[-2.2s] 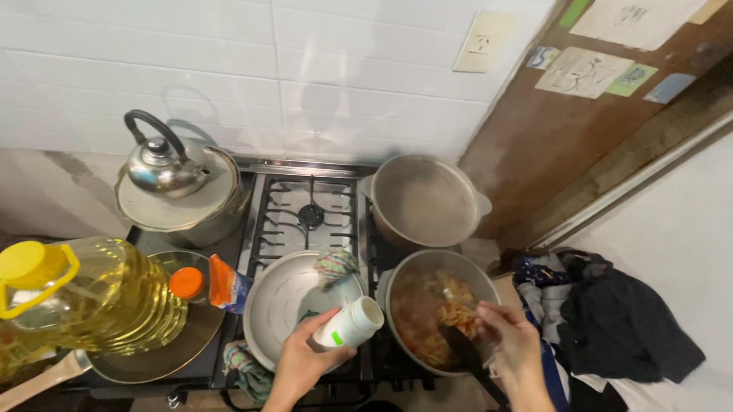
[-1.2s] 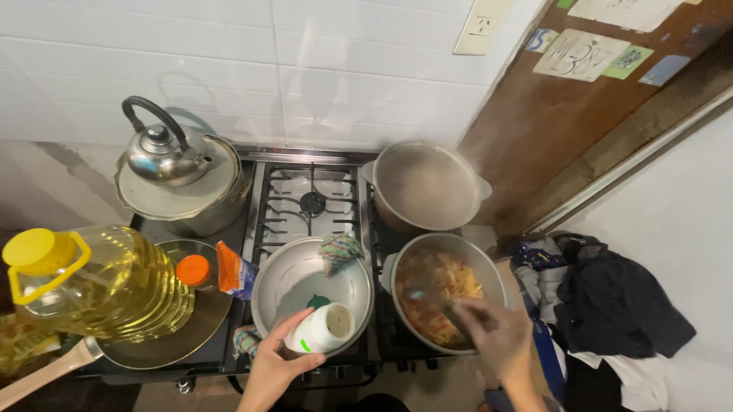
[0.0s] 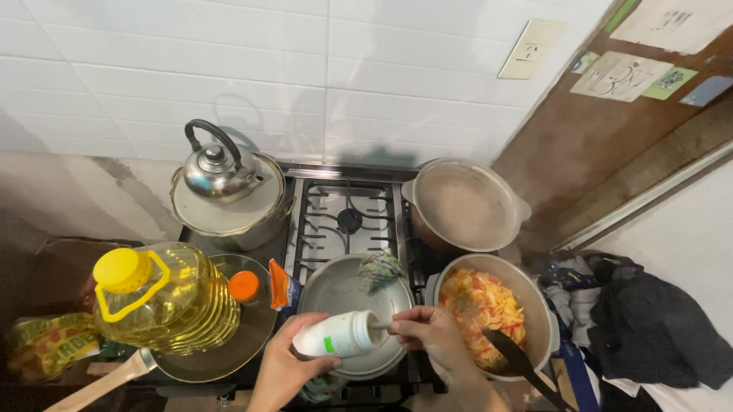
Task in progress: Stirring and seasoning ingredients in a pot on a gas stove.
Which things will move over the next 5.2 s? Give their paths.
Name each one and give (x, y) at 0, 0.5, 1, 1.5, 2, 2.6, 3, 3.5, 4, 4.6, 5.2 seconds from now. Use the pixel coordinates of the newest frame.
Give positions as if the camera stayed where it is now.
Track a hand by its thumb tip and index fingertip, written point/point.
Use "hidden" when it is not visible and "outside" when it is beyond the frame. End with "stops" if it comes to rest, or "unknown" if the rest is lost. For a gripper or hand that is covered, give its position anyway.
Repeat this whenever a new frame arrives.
white plastic spice bottle: (337, 335) (355, 315) (356, 324) (353, 331) (344, 333) (323, 354) (282, 371) (272, 380) (250, 380) (246, 382) (236, 330)
green bottle cap: (366, 330) (366, 330) (366, 330) (366, 330) (366, 330) (366, 330) (354, 330) (260, 345) (272, 341) (255, 354) (227, 318)
small metal spoon: (380, 327) (411, 307) (528, 314) (542, 306) (508, 309) hidden hidden hidden hidden hidden hidden
left hand: (338, 366)/(326, 320) (357, 340)/(342, 301) (359, 346)/(346, 315) (355, 353)/(343, 321) (346, 359)/(335, 325) (322, 381)/(314, 343) (272, 392)/(269, 357) (250, 379)/(264, 362) (222, 371)/(252, 363) (238, 387)/(252, 363) (242, 372)/(242, 360)
right hand: (398, 323)/(397, 320) (437, 309)/(436, 307) (548, 325)/(548, 320) (563, 318)/(567, 314) (519, 317)/(523, 312) (348, 331)/(346, 314) (355, 341)/(352, 309) (277, 362)/(254, 330) (273, 309)/(279, 329) (245, 344)/(264, 341) (227, 335)/(236, 297)

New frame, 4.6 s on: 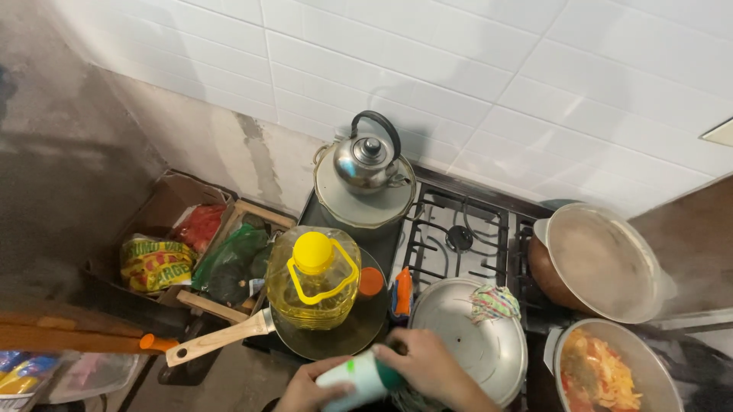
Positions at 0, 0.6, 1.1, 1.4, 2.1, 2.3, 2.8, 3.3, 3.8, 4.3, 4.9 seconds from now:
white plastic spice bottle: (355, 382) (355, 327) (366, 307) stops
green bottle cap: (391, 368) (360, 319) (371, 295) stops
glass spice jar: (366, 298) hidden hidden hidden (387, 247) (423, 295) outside outside (454, 410) (457, 394) (470, 384)
orange jar lid: (369, 282) (369, 282) (369, 282) (365, 275) (412, 260) (461, 304) outside (477, 372) (487, 367) stops
small metal spoon: hidden hidden hidden hidden hidden hidden hidden hidden hidden (525, 411) (504, 381)
left hand: (347, 384)/(355, 361) (340, 364)/(334, 348) (344, 375)/(342, 359) (351, 365)/(345, 352) (357, 328)/(350, 317) (372, 352)/(352, 319) outside/(460, 389) outside/(443, 394) outside/(463, 395) outside/(463, 382) outside/(477, 373)
right hand: (380, 354)/(390, 353) (352, 333)/(365, 297) (370, 275)/(367, 269) (370, 280)/(368, 273) (401, 285)/(413, 244) (436, 315)/(464, 284) outside/(485, 391) (475, 383)/(485, 354) outside outside/(522, 406) (527, 374)/(512, 374)

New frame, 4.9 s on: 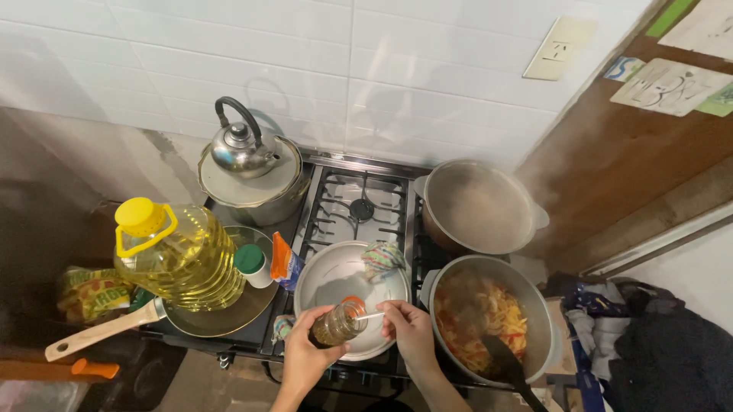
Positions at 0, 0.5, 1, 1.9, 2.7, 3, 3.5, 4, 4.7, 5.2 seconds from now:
glass spice jar: (338, 324) (355, 318) (343, 322) (344, 323) (354, 324) (355, 324) (356, 322) (345, 321) (342, 325) (345, 345)
small metal spoon: (369, 316) (396, 303) (517, 302) (396, 307) (386, 318) (386, 316) (398, 310) (502, 304) (468, 298) (387, 312)
left hand: (347, 347)/(332, 309) (365, 342)/(349, 304) (355, 347)/(336, 312) (354, 349)/(334, 306) (360, 348)/(342, 314) (362, 350)/(344, 314) (366, 346)/(348, 313) (357, 342)/(337, 313) (352, 347)/(332, 316) (355, 373)/(342, 333)
right hand: (387, 306)/(377, 310) (424, 298)/(413, 301) (538, 306)/(529, 305) (435, 305)/(426, 304) (402, 310)/(393, 313) (399, 313)/(389, 315) (421, 308)/(410, 308) (521, 307)/(514, 309) (494, 307)/(491, 304) (364, 335)/(367, 332)

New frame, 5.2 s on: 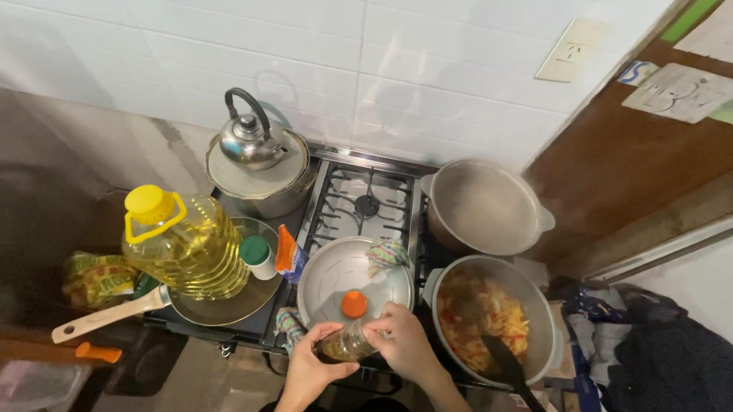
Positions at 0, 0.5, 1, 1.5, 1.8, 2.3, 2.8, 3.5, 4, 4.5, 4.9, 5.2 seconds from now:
glass spice jar: (346, 342) (298, 338) (292, 336) (296, 362) (291, 344) (237, 314) (243, 309) (244, 308) (249, 289) (255, 283) stops
orange jar lid: (354, 303) (346, 306) (320, 317) (316, 330) (320, 324) (239, 295) (242, 291) (240, 291) (247, 271) stops
small metal spoon: (388, 310) (320, 320) hidden hidden hidden hidden hidden hidden hidden hidden hidden hidden
orange and blue salt packet: (290, 254) (290, 254) (290, 254) (290, 254) (290, 254) (290, 254) (285, 258) (291, 233) (313, 276) (330, 319) (356, 360) (383, 351)
left hand: (355, 370)/(343, 330) (313, 361)/(297, 328) (304, 358)/(292, 324) (297, 362)/(310, 335) (307, 360)/(300, 323) (263, 307)/(235, 295) (264, 298)/(228, 298) (266, 294)/(232, 301) (262, 288)/(236, 297) (313, 329)/(292, 295) (363, 409)/(363, 353) (368, 399)/(366, 347)
right hand: (366, 332)/(368, 330) (345, 313)/(346, 294) (328, 319)/(324, 295) (322, 343)/(309, 315) (318, 317)/(323, 310) (311, 327)/(313, 320) (263, 298)/(266, 269) (297, 257)/(295, 232) (326, 293)/(321, 269) (346, 341)/(343, 314) (379, 356)/(385, 323) (370, 397)/(390, 331)

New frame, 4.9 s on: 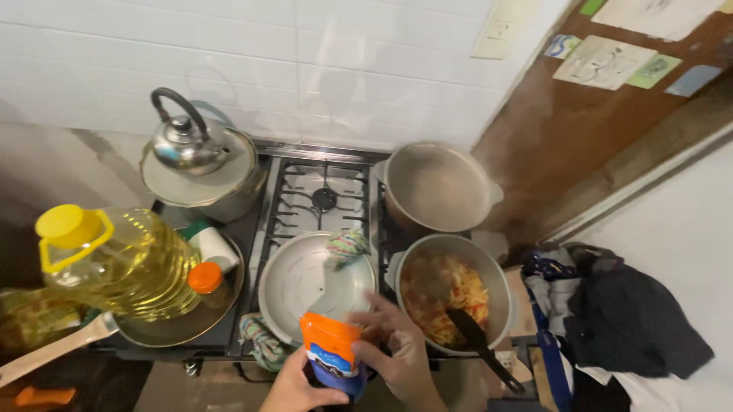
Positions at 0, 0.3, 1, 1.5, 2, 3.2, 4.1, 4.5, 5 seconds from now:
orange and blue salt packet: (333, 354) (359, 338) (502, 303) (504, 297) (535, 285) (529, 275) (535, 239) (321, 311) (174, 322)
left hand: (345, 400)/(340, 345) (350, 389)/(343, 339) (342, 401)/(327, 364) outside/(355, 407) outside outside/(377, 409) (375, 398)/(373, 367) (331, 351)/(296, 304) (209, 329)/(183, 314)
right hand: (353, 346)/(356, 313) (349, 387)/(364, 320) (499, 322)/(493, 304) (504, 304)/(492, 289) (534, 296)/(522, 282) (531, 286)/(518, 269) (503, 272)/(510, 244) (321, 342)/(312, 307) (228, 330)/(236, 292)

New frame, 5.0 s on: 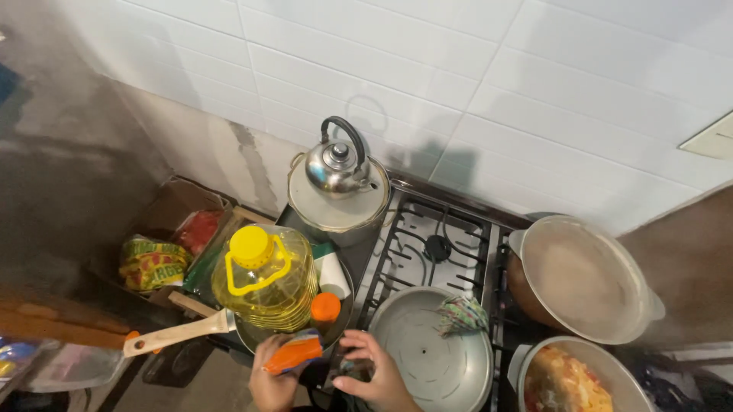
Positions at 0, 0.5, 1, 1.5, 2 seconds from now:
black plastic spatula: outside outside outside (589, 396) outside
left hand: (309, 358)/(291, 335) (295, 355)/(275, 337) (304, 380)/(268, 364) outside outside
right hand: (340, 378)/(348, 334) (411, 390)/(410, 370) outside outside/(626, 405) outside

